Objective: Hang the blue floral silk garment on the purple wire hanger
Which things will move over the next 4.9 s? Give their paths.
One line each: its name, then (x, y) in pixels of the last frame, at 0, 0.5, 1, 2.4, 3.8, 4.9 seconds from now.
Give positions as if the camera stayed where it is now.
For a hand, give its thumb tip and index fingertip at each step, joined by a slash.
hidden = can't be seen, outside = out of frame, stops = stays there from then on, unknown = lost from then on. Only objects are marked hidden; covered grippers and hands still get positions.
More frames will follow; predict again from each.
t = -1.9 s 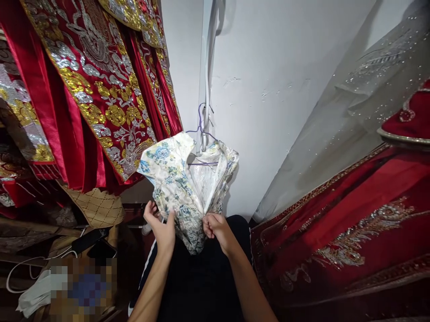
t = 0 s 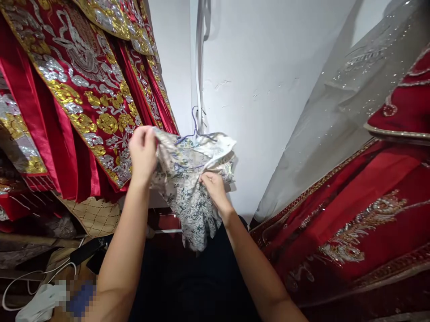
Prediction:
blue floral silk garment: (195, 188) (202, 190) (208, 205) (189, 193) (194, 191) (194, 191)
left hand: (153, 131)/(156, 135) (169, 182)/(168, 184) (198, 182)/(200, 187) (162, 174)/(153, 183) (174, 128)/(168, 139) (153, 155)/(162, 153)
right hand: (201, 177)/(201, 182) (209, 198)/(208, 206) (211, 192)/(209, 200) (212, 164)/(215, 165) (184, 151)/(181, 155) (215, 158)/(216, 126)

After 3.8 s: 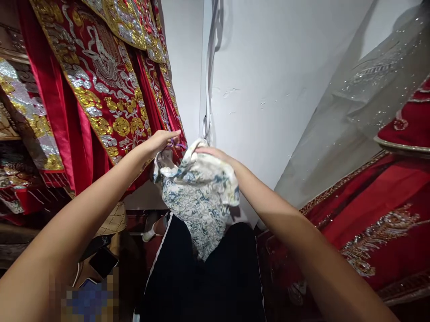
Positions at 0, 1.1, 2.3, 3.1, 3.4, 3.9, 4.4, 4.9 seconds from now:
blue floral silk garment: (200, 195) (200, 194) (200, 193) (206, 190) (204, 190) (203, 192) (205, 197) (205, 191)
purple wire hanger: hidden (210, 143) (209, 152) stops
left hand: (183, 133)/(177, 143) (161, 158)/(170, 156) (192, 199)/(185, 189) (200, 222)/(201, 224) (205, 223)/(202, 229) (209, 227)/(203, 232) (219, 157)/(219, 155) (163, 151)/(165, 155)
right hand: (192, 155)/(189, 159) (221, 164)/(223, 132) (199, 208)/(198, 218) (200, 216)/(199, 222) (211, 192)/(208, 197) (222, 149)/(215, 152) (222, 155)/(217, 161) (220, 176)/(219, 181)

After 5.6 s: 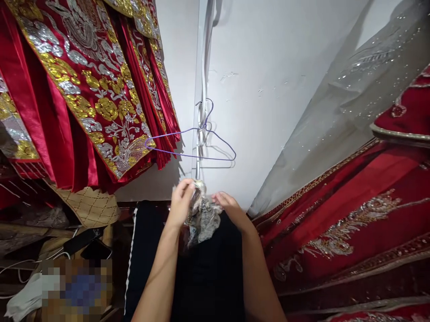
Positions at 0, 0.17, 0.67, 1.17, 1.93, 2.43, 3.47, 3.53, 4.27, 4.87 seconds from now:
blue floral silk garment: (203, 213) (204, 219) (210, 197) (194, 190) (210, 181) (227, 193) (197, 179) (198, 181) (186, 180) (198, 181)
purple wire hanger: (198, 145) (198, 145) (198, 145) (198, 145) (198, 145) (198, 145) (208, 124) (208, 128) (198, 136) (198, 136)
left hand: (195, 185)/(196, 186) (209, 190)/(211, 191) (185, 203)/(180, 208) (163, 169)/(160, 176) (170, 138)/(171, 139) (204, 133)/(201, 139) (147, 161)/(172, 167) (153, 166)/(174, 171) (174, 191)/(172, 186) (197, 207)/(197, 208)
right hand: (217, 194)/(211, 200) (216, 193)/(197, 193) (228, 161)/(225, 153) (227, 163)/(222, 160) (247, 139)/(236, 153) unknown

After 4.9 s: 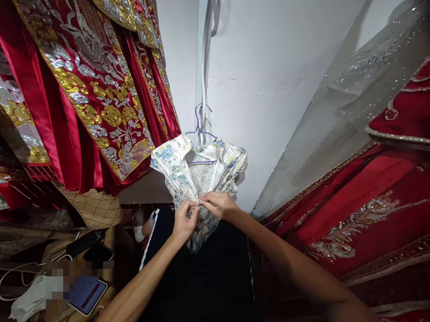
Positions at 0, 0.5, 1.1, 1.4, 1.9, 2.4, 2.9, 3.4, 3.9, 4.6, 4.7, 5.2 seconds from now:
blue floral silk garment: (199, 183) (194, 182) (199, 190) (199, 184) (202, 190) (191, 212) (186, 201) (191, 195) (187, 193) (206, 178) (210, 181) (209, 176)
purple wire hanger: (200, 141) (200, 141) (200, 141) (200, 141) (200, 141) (200, 141) (200, 141) (200, 141) (200, 141) (210, 127) (211, 127) (206, 127)
left hand: (199, 210)/(198, 210) (204, 220)/(202, 225) (206, 144)/(206, 146) (172, 129)/(173, 134) (165, 175)/(164, 177) (197, 176)/(202, 179) (196, 175)/(202, 173) (170, 190)/(164, 199) (162, 177)/(159, 180) (172, 143)/(179, 142) (173, 141)/(179, 141) (174, 135)/(167, 142)
right hand: (202, 204)/(201, 204) (211, 145)/(212, 147) (210, 146)/(212, 149) (205, 168)/(205, 171) (207, 185)/(207, 189) (199, 210)/(195, 203) (195, 157)/(176, 177) (202, 165)/(194, 162) (215, 163)/(211, 165) (241, 155)/(260, 137) (244, 151)/(248, 144) unknown

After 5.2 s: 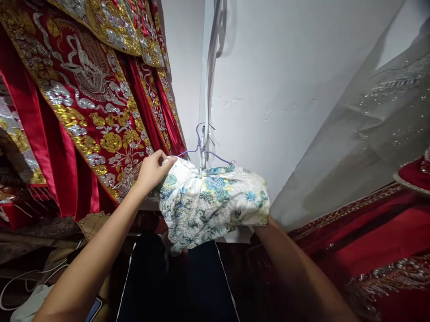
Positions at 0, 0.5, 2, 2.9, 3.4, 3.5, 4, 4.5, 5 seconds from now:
blue floral silk garment: (208, 202) (203, 195) (189, 198) (185, 207) (185, 207) (186, 207) (185, 202) (189, 205) (194, 206)
purple wire hanger: (205, 157) (202, 154) (218, 157) (202, 169) stops
left hand: (174, 158)/(166, 163) (177, 155)/(173, 157) (150, 200)/(175, 200) (183, 236)/(176, 224) (184, 240)/(181, 228) (181, 239)/(179, 229) (191, 242)/(190, 231) (209, 248)/(209, 255) (190, 191)/(190, 178)

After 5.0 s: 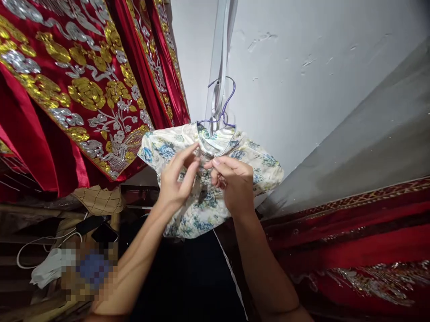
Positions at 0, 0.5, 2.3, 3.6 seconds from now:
blue floral silk garment: (205, 183) (203, 180) (221, 215) (217, 189)
purple wire hanger: (218, 123) (218, 123) (218, 123) (238, 137)
left hand: (199, 166)/(200, 149) (207, 147)/(205, 150) (186, 204)/(172, 202) (185, 136)/(188, 143)
right hand: (215, 160)/(205, 168) (211, 172)/(209, 184) (255, 188)/(250, 188) (288, 171)/(326, 139)

